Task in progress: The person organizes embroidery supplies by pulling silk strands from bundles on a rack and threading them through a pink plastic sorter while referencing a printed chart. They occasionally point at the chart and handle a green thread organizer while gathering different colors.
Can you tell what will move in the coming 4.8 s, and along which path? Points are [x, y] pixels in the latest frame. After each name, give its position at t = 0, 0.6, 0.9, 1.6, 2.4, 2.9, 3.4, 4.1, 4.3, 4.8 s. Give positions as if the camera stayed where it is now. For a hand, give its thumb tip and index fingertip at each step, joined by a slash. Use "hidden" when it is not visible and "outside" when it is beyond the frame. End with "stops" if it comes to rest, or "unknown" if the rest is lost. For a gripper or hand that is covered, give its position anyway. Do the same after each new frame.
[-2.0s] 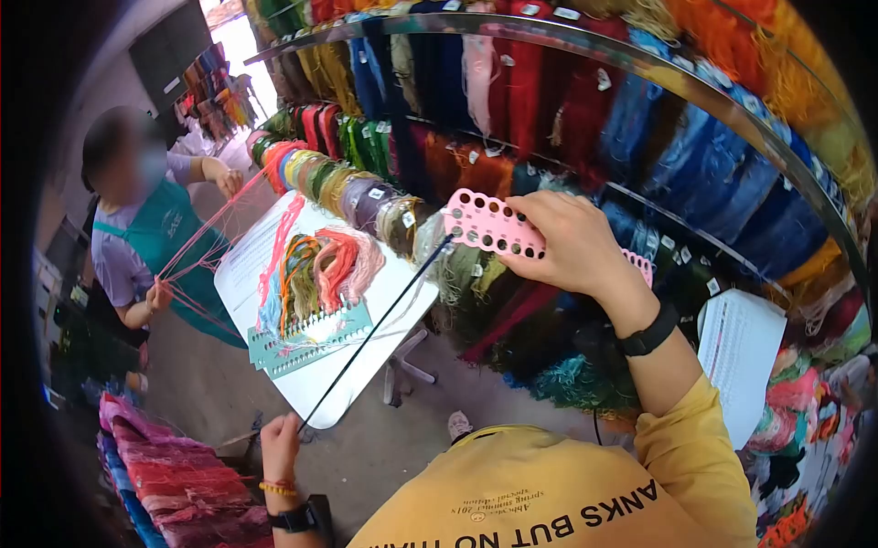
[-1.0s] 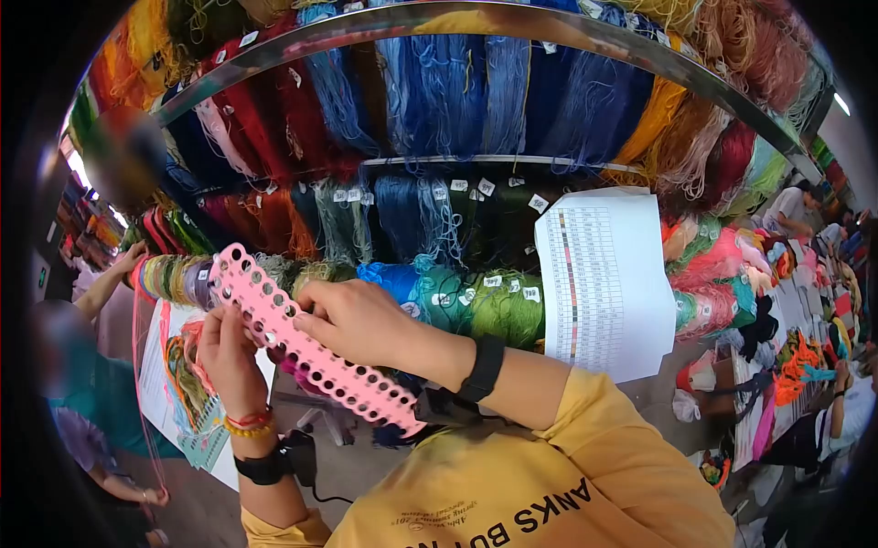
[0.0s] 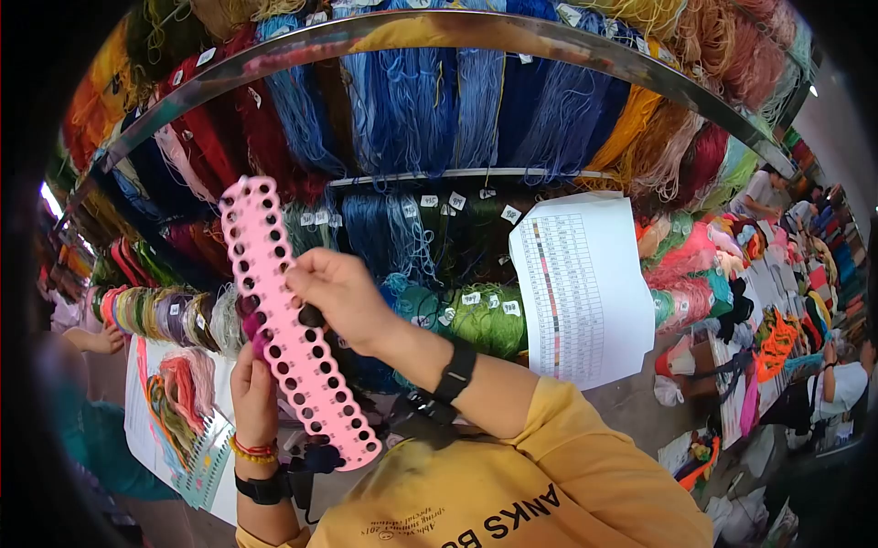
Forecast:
pink plastic thread sorter: [285, 333] [303, 321] [294, 339] [316, 312] [235, 366] [204, 405] [198, 407] stops
left hand: [254, 359]/[266, 334] [246, 337]/[257, 316] [240, 320]/[250, 309] [291, 339]/[299, 317] [193, 334]/[202, 338] [173, 387]/[181, 392] [176, 405]/[188, 413] [184, 408]/[194, 416] stops
right hand: [289, 274]/[285, 282] [308, 264]/[304, 271] [295, 299]/[296, 303] [321, 260]/[318, 264] [223, 335]/[229, 340] [183, 379]/[192, 379] [99, 262]/[103, 262] [101, 186]/[107, 181] stops

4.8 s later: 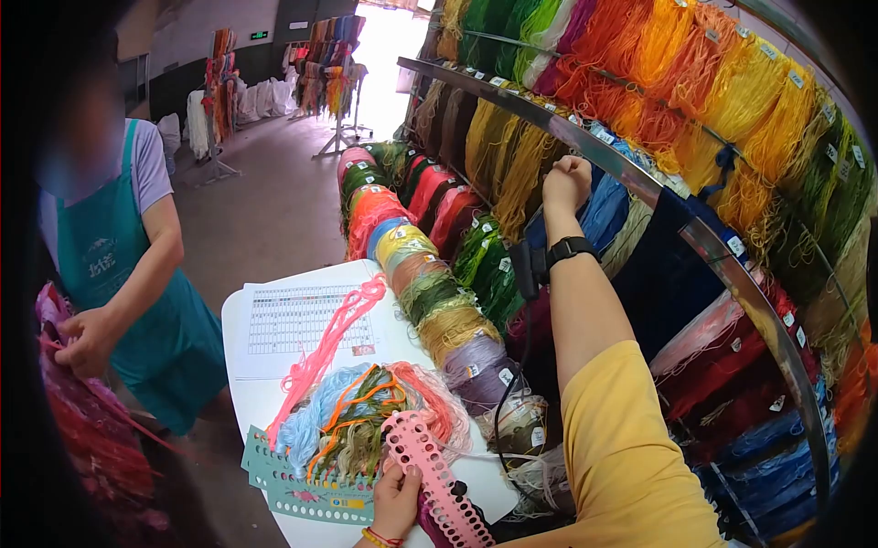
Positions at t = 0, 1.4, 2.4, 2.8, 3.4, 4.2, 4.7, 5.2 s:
pink plastic thread sorter: [436, 486] [439, 490] [494, 537] [545, 538] [566, 518] [576, 516] [566, 507] [565, 502]
brown silk strand: hidden hidden [628, 375] [611, 414] [585, 463] [580, 472] [567, 462] [556, 438]
left hand: [417, 469]/[419, 482] [419, 469]/[420, 481] [477, 511]/[484, 496] [544, 508]/[549, 497] [570, 491]/[571, 467] [570, 478]/[575, 475] [552, 468]/[554, 460] [547, 444]/[552, 437]
right hand: [566, 157]/[564, 162] [563, 156]/[560, 156] outside [760, 528]/[757, 515] [583, 477]/[583, 482] [582, 499]/[588, 451] [585, 465]/[588, 459] [575, 438]/[577, 433]

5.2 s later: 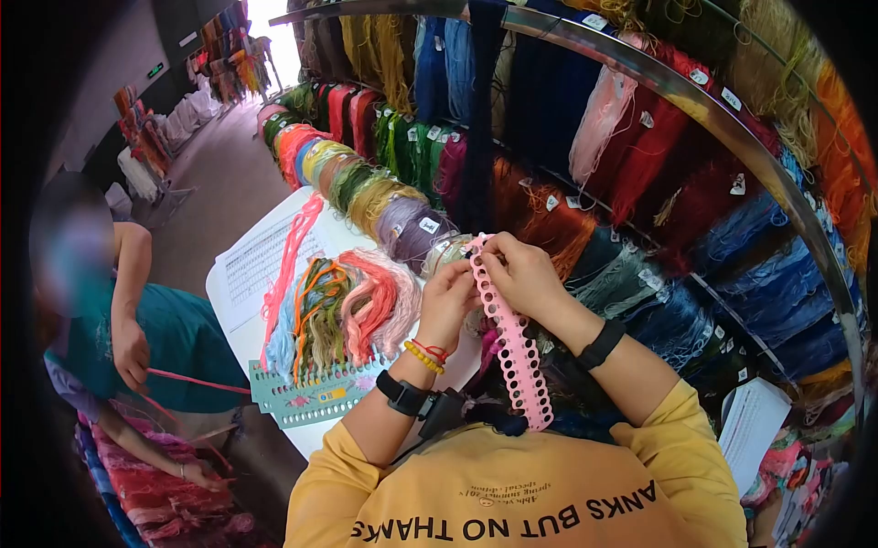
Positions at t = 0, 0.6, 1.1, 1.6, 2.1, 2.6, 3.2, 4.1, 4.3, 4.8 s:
pink plastic thread sorter: [512, 333] [505, 333] [505, 331] [508, 329] [517, 330] [640, 359] [613, 424] [585, 459] [595, 477] [606, 505]
printed color chart sheets: [753, 429] [753, 429] [753, 429] [753, 429] [753, 429] [753, 429] [753, 429] [714, 449] [728, 455] [723, 524]
brown silk strand: [475, 263] [473, 270] [476, 270] [469, 281] [489, 286] [476, 268] [513, 417] [556, 448] [574, 465] [601, 493]
left hand: [470, 273]/[477, 266] [456, 276]/[460, 274] [448, 283]/[452, 278] [457, 278]/[462, 276] [451, 280]/[465, 270] [231, 276]/[243, 300] [608, 399]/[609, 390] [605, 419]/[615, 408] [617, 439]/[623, 433] [620, 478]/[630, 477]
right hand: [487, 256]/[491, 252] [490, 273]/[495, 263] [491, 274]/[495, 269] [483, 299]/[486, 289] [503, 248]/[509, 253] [674, 288]/[668, 292] [662, 349]/[652, 356] [757, 440]/[756, 443] [766, 447]/[766, 445] [746, 516]/[744, 517]

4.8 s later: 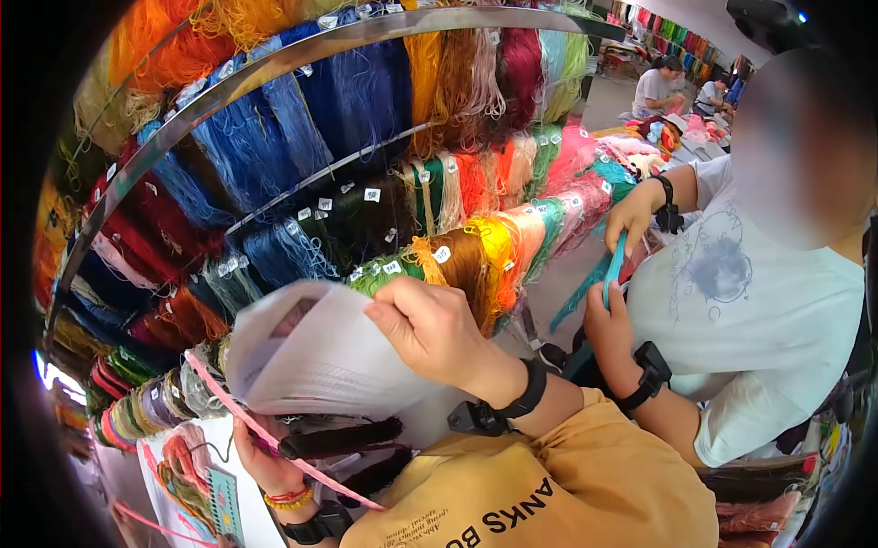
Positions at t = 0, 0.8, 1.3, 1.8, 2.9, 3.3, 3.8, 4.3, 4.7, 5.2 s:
pink plastic thread sorter: [272, 441] [270, 479] [256, 496] [260, 498] [292, 447] [307, 437] [293, 443] [264, 466] [253, 487] [248, 500]
printed color chart sheets: [329, 356] [265, 449] [258, 476] [263, 471] [334, 425] [353, 399] [330, 393] [289, 425] [281, 453] [274, 473]
brown silk strand: [214, 444] [204, 454] [184, 466] [187, 467] [216, 451] [223, 447] [222, 444] [207, 450] [202, 455] [200, 456]
left hand: [237, 419]/[250, 410] [234, 470]/[235, 435] [226, 484]/[228, 467] [231, 488]/[233, 470] [269, 434]/[277, 410] [280, 423]/[290, 425] [270, 431]/[278, 432] [239, 462]/[247, 449] [234, 485]/[242, 469] [230, 496]/[238, 487]
right hand: [367, 308]/[385, 306] [262, 458]/[283, 446] [243, 466]/[262, 459] [259, 458]/[277, 449] [357, 449]/[349, 426] [377, 411]/[365, 391] [355, 398]/[351, 382] [301, 429]/[280, 388] [283, 447]/[268, 427] [263, 468]/[260, 453]

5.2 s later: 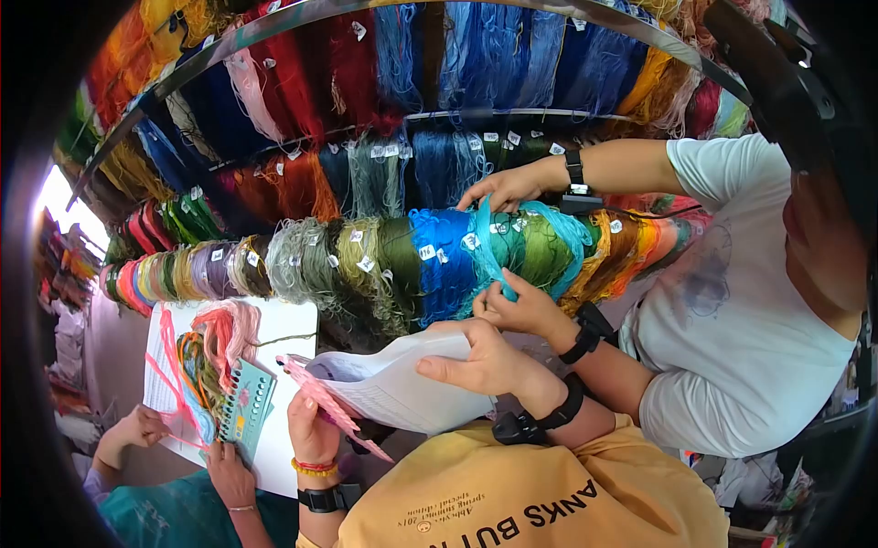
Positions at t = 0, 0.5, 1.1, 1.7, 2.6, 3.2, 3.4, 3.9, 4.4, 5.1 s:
pink plastic thread sorter: [331, 408] [335, 411] [337, 416] [340, 418] [365, 413] [367, 409] [364, 409] [352, 409] [371, 397] [443, 362]
printed color chart sheets: [401, 381] [399, 388] [399, 391] [405, 392] [430, 385] [434, 380] [429, 379] [412, 382] [457, 371] [543, 343]
brown silk strand: [284, 338] [281, 341] [281, 343] [281, 345] [289, 341] [291, 338] [289, 340] [290, 341] [309, 335] [352, 333]
left hand: [307, 399]/[321, 390] [314, 405]/[328, 396] [316, 409]/[332, 400] [319, 409]/[333, 399] [340, 401]/[352, 393] [344, 401]/[356, 390] [339, 399]/[353, 388] [331, 403]/[343, 393] [349, 387]/[363, 365] [424, 349]/[437, 330]
right hand: [421, 370]/[408, 352] [415, 380]/[404, 360] [412, 379]/[402, 362] [415, 382]/[406, 361] [442, 374]/[434, 359] [448, 367]/[438, 352] [443, 366]/[433, 351] [424, 369]/[414, 352] [464, 357]/[453, 341] [556, 325]/[537, 313]

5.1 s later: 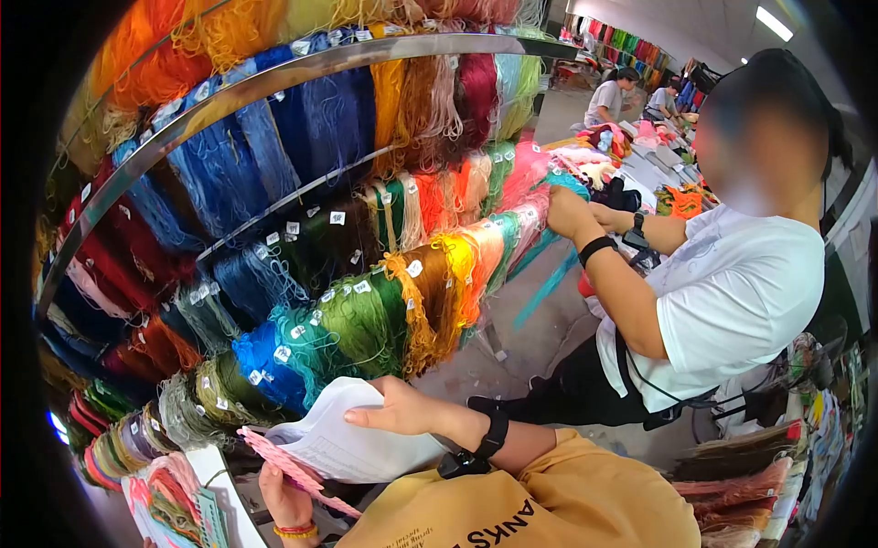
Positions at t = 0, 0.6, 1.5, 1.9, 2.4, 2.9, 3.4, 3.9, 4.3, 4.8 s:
pink plastic thread sorter: [295, 471] [308, 448] [289, 475] [279, 469] [283, 472] [284, 470] [311, 447] [336, 423] [327, 421] [323, 416]
printed color chart sheets: [351, 436] [364, 404] [331, 432] [314, 424] [322, 421] [329, 405] [349, 371] [361, 359] [352, 338] [400, 308]
brown silk strand: [217, 474] [217, 469] [202, 466] [201, 465] [202, 473] [202, 481] [206, 481] [208, 474] hidden hidden
left hand: [272, 468]/[280, 446] [288, 445]/[299, 432] [271, 477]/[276, 464] [257, 471]/[263, 459] [264, 475]/[268, 464] [263, 476]/[268, 469] [287, 443]/[292, 440] [314, 415]/[320, 414] [305, 414]/[312, 408] [289, 402]/[299, 391]
right hand: [348, 420]/[342, 407] [380, 393]/[367, 379] [356, 419]/[351, 413] [342, 418]/[339, 408] [345, 413]/[342, 407] [357, 398]/[353, 394] [369, 345]/[366, 335] [383, 331]/[383, 326] [393, 352]/[390, 340] [442, 320]/[447, 321]

